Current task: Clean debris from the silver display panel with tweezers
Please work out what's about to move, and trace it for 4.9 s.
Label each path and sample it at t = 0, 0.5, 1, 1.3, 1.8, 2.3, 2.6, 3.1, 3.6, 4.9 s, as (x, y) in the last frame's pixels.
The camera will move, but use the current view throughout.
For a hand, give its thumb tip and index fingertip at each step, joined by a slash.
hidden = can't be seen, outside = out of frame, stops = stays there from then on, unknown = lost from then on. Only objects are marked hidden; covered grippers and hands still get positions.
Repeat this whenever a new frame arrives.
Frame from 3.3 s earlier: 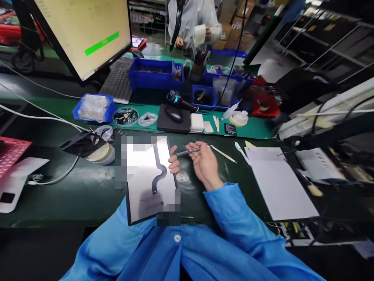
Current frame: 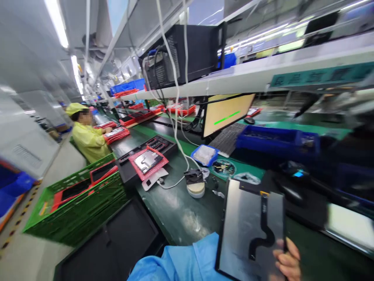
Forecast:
silver display panel with black ribbon cable: (252, 233) (239, 227) (239, 224) (240, 220) (240, 216) (237, 216) (237, 216) (234, 215) stops
right hand: (253, 266)/(253, 255) (273, 277)/outside outside/(275, 280) outside outside outside outside outside outside outside

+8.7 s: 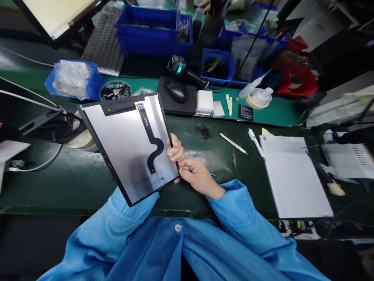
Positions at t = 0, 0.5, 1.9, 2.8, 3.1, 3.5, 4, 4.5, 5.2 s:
silver display panel with black ribbon cable: (133, 148) (133, 148) (134, 149) (139, 148) (139, 148) (137, 148) (137, 149) (141, 148) (141, 148)
left hand: (160, 129)/(169, 143) (163, 129)/(169, 143) (164, 133)/(169, 145) (148, 128)/(162, 143) (145, 128)/(163, 142) (146, 130)/(161, 141) (154, 130)/(163, 138) (160, 132)/(165, 139) (158, 133)/(165, 137)
right hand: (176, 172)/(177, 173) (177, 172)/(177, 174) (177, 174)/(179, 174) (176, 170)/(168, 168) (177, 170)/(168, 167) (178, 171)/(168, 170) (177, 172)/(170, 173) (173, 174)/(169, 175) (173, 174)/(170, 176)

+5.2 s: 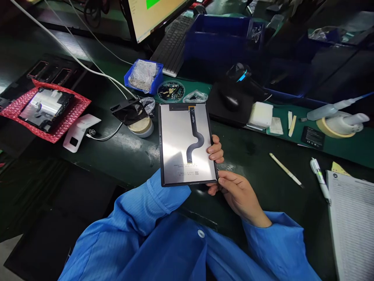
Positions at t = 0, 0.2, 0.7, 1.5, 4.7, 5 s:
silver display panel with black ribbon cable: (186, 144) (185, 145) (181, 150) (172, 146) (167, 142) (169, 141)
left hand: (203, 134)/(213, 140) (202, 133)/(213, 139) (211, 134)/(213, 149) (208, 122)/(202, 142) (194, 121)/(192, 137) (198, 123)/(194, 139)
right hand: (217, 178)/(210, 180) (218, 177)/(210, 178) (231, 169)/(222, 177) (209, 192)/(204, 195) (207, 189)/(211, 195) (206, 190)/(209, 195)

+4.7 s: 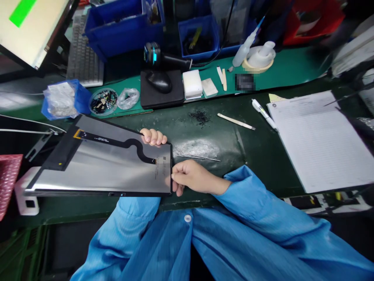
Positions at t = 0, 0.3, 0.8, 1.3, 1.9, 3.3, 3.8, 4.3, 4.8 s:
metal tweezers: (195, 157) (195, 157) (195, 157) (195, 157) (189, 155) (171, 166) (170, 167) (172, 167) (173, 169)
left hand: (136, 123)/(145, 138) (137, 125)/(146, 139) (138, 129)/(145, 143) (139, 126)/(147, 140) (127, 132)/(136, 141) unknown
right hand: (171, 181)/(175, 185) (173, 181)/(175, 185) (169, 179)/(174, 186) (172, 181)/(175, 185) (189, 156)/(188, 155) (175, 164)/(170, 164) (176, 166)/(169, 165) (173, 168)/(167, 166) (175, 169)/(168, 172)

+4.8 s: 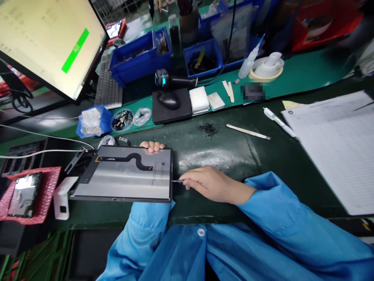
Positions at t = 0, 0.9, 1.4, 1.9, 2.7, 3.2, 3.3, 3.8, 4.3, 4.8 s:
left hand: (133, 144)/(147, 150) (144, 147)/(149, 152) (143, 147)/(149, 152) (142, 146)/(150, 151) (142, 144)/(150, 151) (144, 145)/(149, 152) (144, 146)/(150, 152) (142, 145)/(150, 152) (139, 144)/(151, 151) (140, 143)/(151, 152)
right hand: (185, 181)/(178, 184) (184, 181)/(181, 185) (183, 183)/(181, 184) stops

